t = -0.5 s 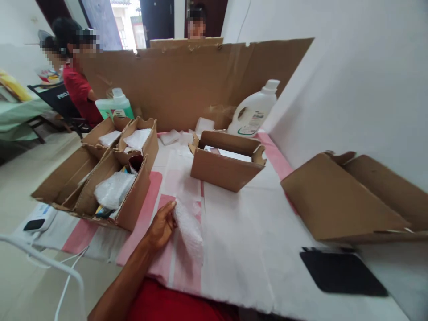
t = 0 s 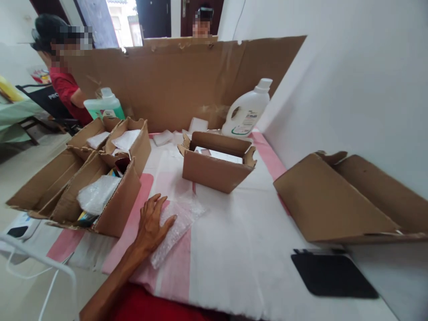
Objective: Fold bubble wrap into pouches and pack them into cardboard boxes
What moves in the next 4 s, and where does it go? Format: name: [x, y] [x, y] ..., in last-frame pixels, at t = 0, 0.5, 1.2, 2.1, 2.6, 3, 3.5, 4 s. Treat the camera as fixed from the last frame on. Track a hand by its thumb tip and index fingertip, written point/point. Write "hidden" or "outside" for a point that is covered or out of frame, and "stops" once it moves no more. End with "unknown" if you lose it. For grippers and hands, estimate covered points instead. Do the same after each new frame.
clear bubble wrap sheet: [176, 223] [177, 223] [181, 233] [188, 240] [190, 243] [190, 248] [188, 265] [188, 249]
left hand: [172, 215]/[167, 199] [152, 242]/[161, 229] [153, 224]/[153, 221] [177, 278]/[185, 279] [169, 245]/[175, 222] [178, 254]/[175, 221] [151, 290]/[167, 265] [153, 255]/[153, 252]

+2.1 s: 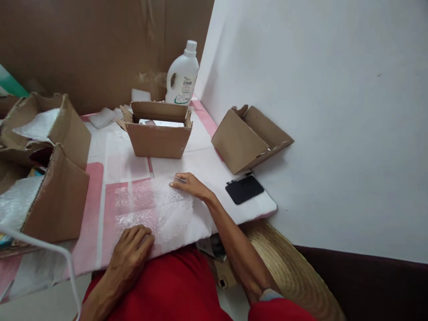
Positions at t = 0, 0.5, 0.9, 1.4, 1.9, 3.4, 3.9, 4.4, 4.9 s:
clear bubble wrap sheet: [154, 210] [160, 212] [159, 216] [160, 230] [156, 218] [156, 211] [158, 211] [158, 222] [154, 215]
left hand: [149, 242]/[156, 240] [138, 222]/[138, 200] [147, 224]/[137, 199] [130, 265]/[138, 238] [122, 236]/[122, 235] [142, 242]/[149, 231] [126, 235]/[135, 227] [143, 254]/[146, 229] [137, 242]/[144, 238]
right hand: [170, 182]/[181, 185] [112, 234]/[119, 199] [174, 199]/[182, 175] [196, 243]/[186, 215] [196, 219]/[191, 219] [164, 234]/[161, 222] [163, 230]/[160, 223] [160, 237]/[154, 236] [171, 234]/[168, 241]

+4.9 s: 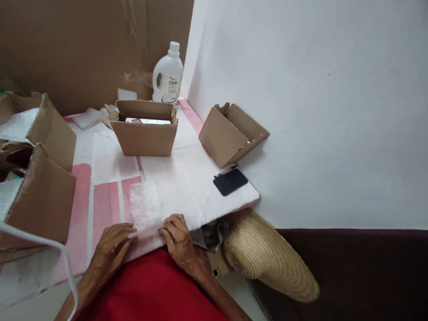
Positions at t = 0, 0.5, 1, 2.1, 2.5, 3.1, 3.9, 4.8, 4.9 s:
cardboard box with printed white carton: [144, 130] [144, 130] [144, 130] [144, 130] [144, 130] [144, 130] [157, 132] [111, 148] [92, 143]
clear bubble wrap sheet: [145, 211] [143, 208] [144, 207] [147, 203] [154, 126] [135, 110] [157, 117] [103, 133] [84, 130]
left hand: [129, 239]/[136, 235] [137, 231]/[134, 219] [136, 226]/[140, 221] [143, 215]/[146, 198] [130, 175]/[129, 160] [128, 169]/[132, 163] [135, 146]/[130, 137] [146, 186]/[111, 171] [132, 179]/[98, 169]
right hand: [162, 228]/[159, 235] [160, 223]/[160, 230] [163, 219]/[158, 218] [147, 214]/[145, 197] [169, 139]/[163, 137] [141, 107]/[144, 115] unknown

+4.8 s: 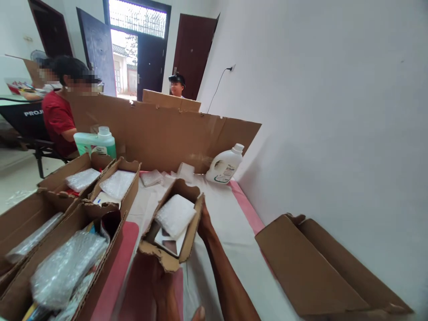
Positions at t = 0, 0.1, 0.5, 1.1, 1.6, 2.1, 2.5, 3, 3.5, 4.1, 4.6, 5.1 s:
cardboard box with printed white carton: [173, 226] [159, 213] [143, 192] stops
cardboard box with plain white carton: [328, 267] [328, 267] [328, 267] [328, 267] [328, 267] [328, 267] [328, 267] [328, 267] [328, 267] [315, 266] [214, 223] [190, 212]
clear bubble wrap sheet: [175, 214] [161, 203] [145, 183] stops
clear bubble wrap sheet: [151, 178] [151, 178] [151, 178] [176, 179] [198, 168] [180, 185] [179, 185] [202, 186] [178, 293] outside outside outside
left hand: [193, 298]/[165, 257] [180, 275]/[154, 247] [164, 239]/[145, 222] [161, 259]/[155, 237] [161, 266]/[160, 246] [162, 265]/[162, 251] [161, 266]/[162, 252] [162, 262]/[161, 248] [178, 281]/[171, 263] outside/[161, 301] outside outside
right hand: [204, 195]/[188, 191] [187, 183]/[174, 181] [165, 169]/[154, 171] [177, 182]/[177, 181] [207, 169]/[204, 168] [207, 171]/[206, 174] [185, 183]/[187, 183] [205, 178]/[204, 183] outside/[193, 307] [307, 259]/[306, 250] [221, 231]/[216, 227] [198, 219]/[194, 203]

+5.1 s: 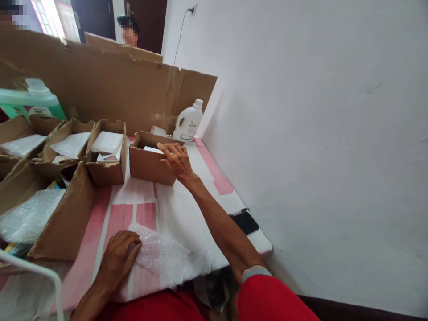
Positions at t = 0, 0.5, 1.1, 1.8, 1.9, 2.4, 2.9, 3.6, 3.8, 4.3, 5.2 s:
clear bubble wrap sheet: [164, 256] [159, 230] [166, 229] [163, 222] [162, 228] [163, 224] [160, 256] [163, 262] [162, 249] [162, 238] [163, 235]
left hand: [139, 245]/[140, 245] [143, 221]/[137, 229] [146, 235]/[141, 214] [143, 207]/[141, 199] [150, 218]/[151, 207] [159, 243]/[154, 216] [138, 296]/[144, 257] [120, 294]/[135, 269] [124, 291]/[134, 267] [136, 251]/[131, 258] [150, 271]/[158, 252]
right hand: [162, 162]/[157, 150] [175, 219]/[174, 212] [184, 214]/[187, 221] [188, 216]/[183, 213] [172, 223]/[166, 217] [165, 223]/[169, 203] [184, 298]/[184, 247] [196, 261]/[188, 253] [194, 250]/[192, 256] [192, 239]/[192, 249] [198, 237]/[196, 241]

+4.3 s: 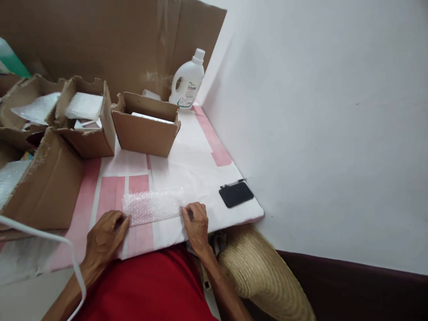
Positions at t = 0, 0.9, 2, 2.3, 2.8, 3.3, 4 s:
clear bubble wrap sheet: [154, 207] [155, 204] [159, 204] [165, 201] [169, 201] [167, 203] [158, 214]
left hand: [128, 219]/[124, 225] [144, 234]/[150, 219] [140, 198]/[132, 196] [153, 196]/[143, 191] [159, 196]/[150, 190] [149, 195]/[142, 184] [143, 224]/[135, 218]
right hand: [184, 207]/[184, 215] [190, 205]/[188, 209] [149, 226]/[146, 218] [148, 226]/[148, 219] [158, 227]/[152, 222] [154, 223]/[156, 212] [167, 234]/[160, 227]

